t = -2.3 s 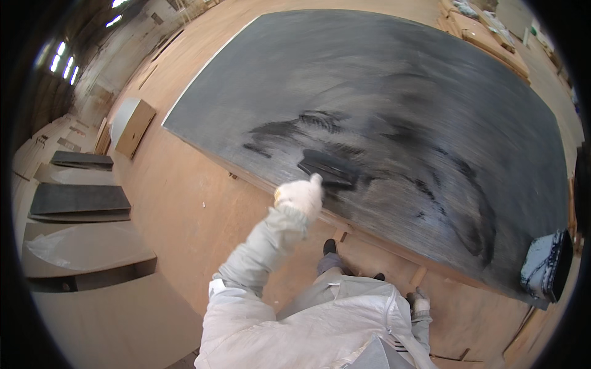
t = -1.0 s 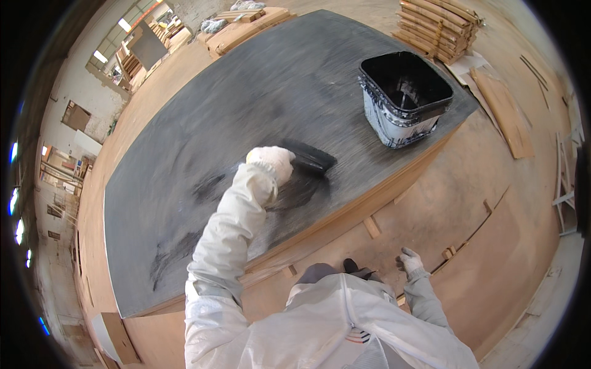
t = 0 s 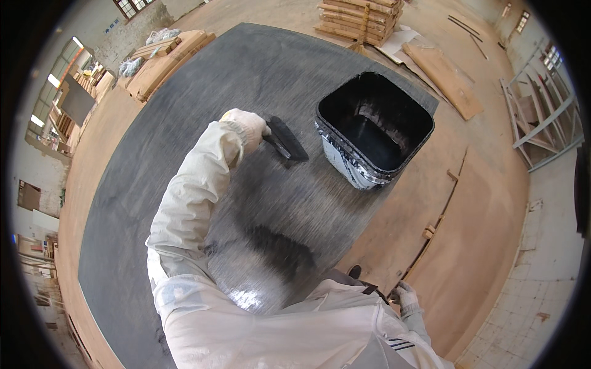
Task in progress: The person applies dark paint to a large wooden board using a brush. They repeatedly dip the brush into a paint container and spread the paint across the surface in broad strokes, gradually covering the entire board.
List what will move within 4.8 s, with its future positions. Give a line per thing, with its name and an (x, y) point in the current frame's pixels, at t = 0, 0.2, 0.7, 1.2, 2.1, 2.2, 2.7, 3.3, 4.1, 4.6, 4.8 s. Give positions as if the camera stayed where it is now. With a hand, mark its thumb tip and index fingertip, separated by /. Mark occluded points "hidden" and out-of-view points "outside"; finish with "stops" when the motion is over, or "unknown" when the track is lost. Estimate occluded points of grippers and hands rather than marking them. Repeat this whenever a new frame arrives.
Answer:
wide black paint brush: (284, 139) (286, 141) (234, 148) (218, 135) (401, 118) (399, 119) (394, 133) (391, 138) (386, 144) stops
left hand: (251, 138)/(262, 133) (257, 141)/(269, 136) (217, 164)/(218, 154) (208, 206)/(186, 176) (401, 146)/(379, 140) (398, 139)/(378, 133) (392, 120)/(373, 126) (381, 139)/(363, 147) (396, 144)/(385, 143) (361, 214)/(345, 207) (357, 216)/(337, 210)
right hand: (397, 289)/(399, 282) (395, 281)/(396, 273) (410, 254)/(407, 248) (447, 201)/(443, 195) (443, 203)/(438, 198) (444, 200)/(438, 195) (442, 205)/(435, 200) (441, 192)/(434, 187) (421, 152)/(401, 140) (419, 149)/(394, 136) (418, 143)/(394, 126)

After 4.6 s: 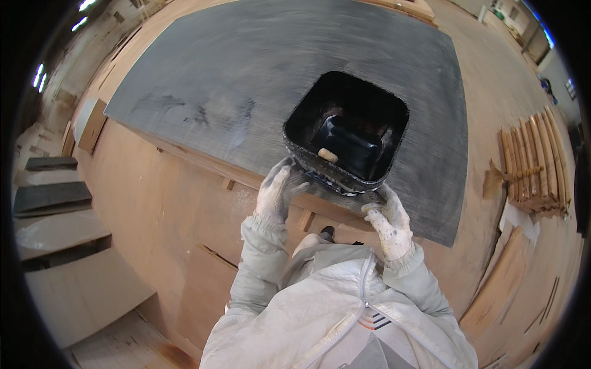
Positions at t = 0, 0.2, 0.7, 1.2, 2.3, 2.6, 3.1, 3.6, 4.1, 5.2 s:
wide black paint brush: (342, 148) (342, 148) (342, 148) (342, 148) (500, 251) (469, 254) (438, 247) (432, 247) (432, 247) hidden
square black paint bucket: (346, 134) (346, 134) (347, 142) (348, 130) (511, 240) (490, 248) (455, 244) (445, 245) stops
large dark-painted wooden board: (286, 72) (286, 72) (286, 72) (286, 72) (286, 72) (286, 72) (286, 72) (286, 72) (286, 72) (292, 118)
left hand: (284, 168)/(292, 158) (280, 164)/(287, 153) (273, 135)/(280, 113) (281, 90)/(289, 75) (388, 208)/(398, 195) (411, 218)/(409, 197) (396, 220)/(374, 205) (384, 236)/(356, 223) (380, 234)/(351, 228) (436, 215)/(439, 218)
right hand: (371, 214)/(379, 184) (379, 212)/(391, 181) (371, 204)/(372, 151) (356, 83)/(347, 63) (536, 235)/(537, 225) (487, 251)/(489, 245) (446, 253)/(445, 252) (435, 258)/(434, 257) (413, 283)/(414, 284) (456, 187)/(437, 184)

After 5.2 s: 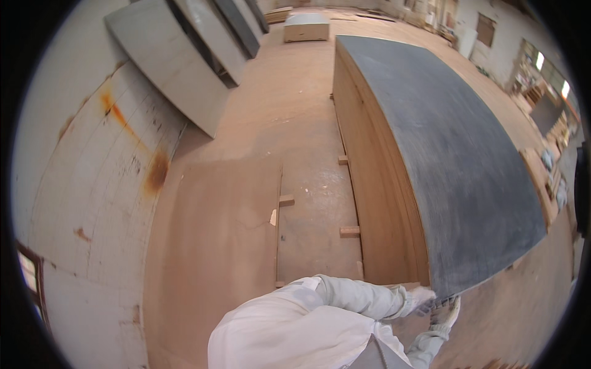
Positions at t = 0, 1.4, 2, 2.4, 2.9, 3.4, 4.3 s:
large dark-painted wooden board: (443, 129) (442, 124) (419, 133) (408, 136) (401, 137) (406, 137) (354, 119)
left hand: (435, 295)/(433, 300) (417, 280)/(417, 282) (314, 242)/(318, 250) (255, 212)/(261, 216) (255, 220)/(266, 225) (306, 227)/(317, 232) (243, 173)/(249, 172)
right hand: (461, 298)/(451, 289) (458, 286)/(449, 279) (365, 266)/(353, 267) (288, 238)/(281, 230) (376, 269)/(376, 262) (414, 256)/(409, 246) (360, 221)/(346, 219)

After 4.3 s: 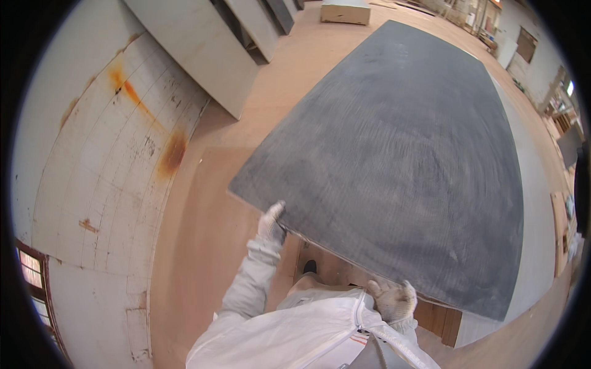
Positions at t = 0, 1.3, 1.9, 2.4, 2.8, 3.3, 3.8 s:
large dark-painted wooden board: (411, 143) (394, 153) (380, 149) (337, 156) (361, 140) (351, 127) (350, 117)
left hand: (280, 204)/(287, 201) (415, 276)/(416, 280) (367, 260)/(370, 260) (263, 247)/(268, 244) (293, 278)/(296, 275) (280, 270)/(279, 267) (253, 256)/(253, 262)
right hand: (406, 285)/(390, 274) (491, 304)/(495, 302) (465, 299)/(462, 295) (360, 302)/(361, 293) (324, 288)/(331, 284) (402, 199)/(396, 198) (435, 138)/(434, 144)

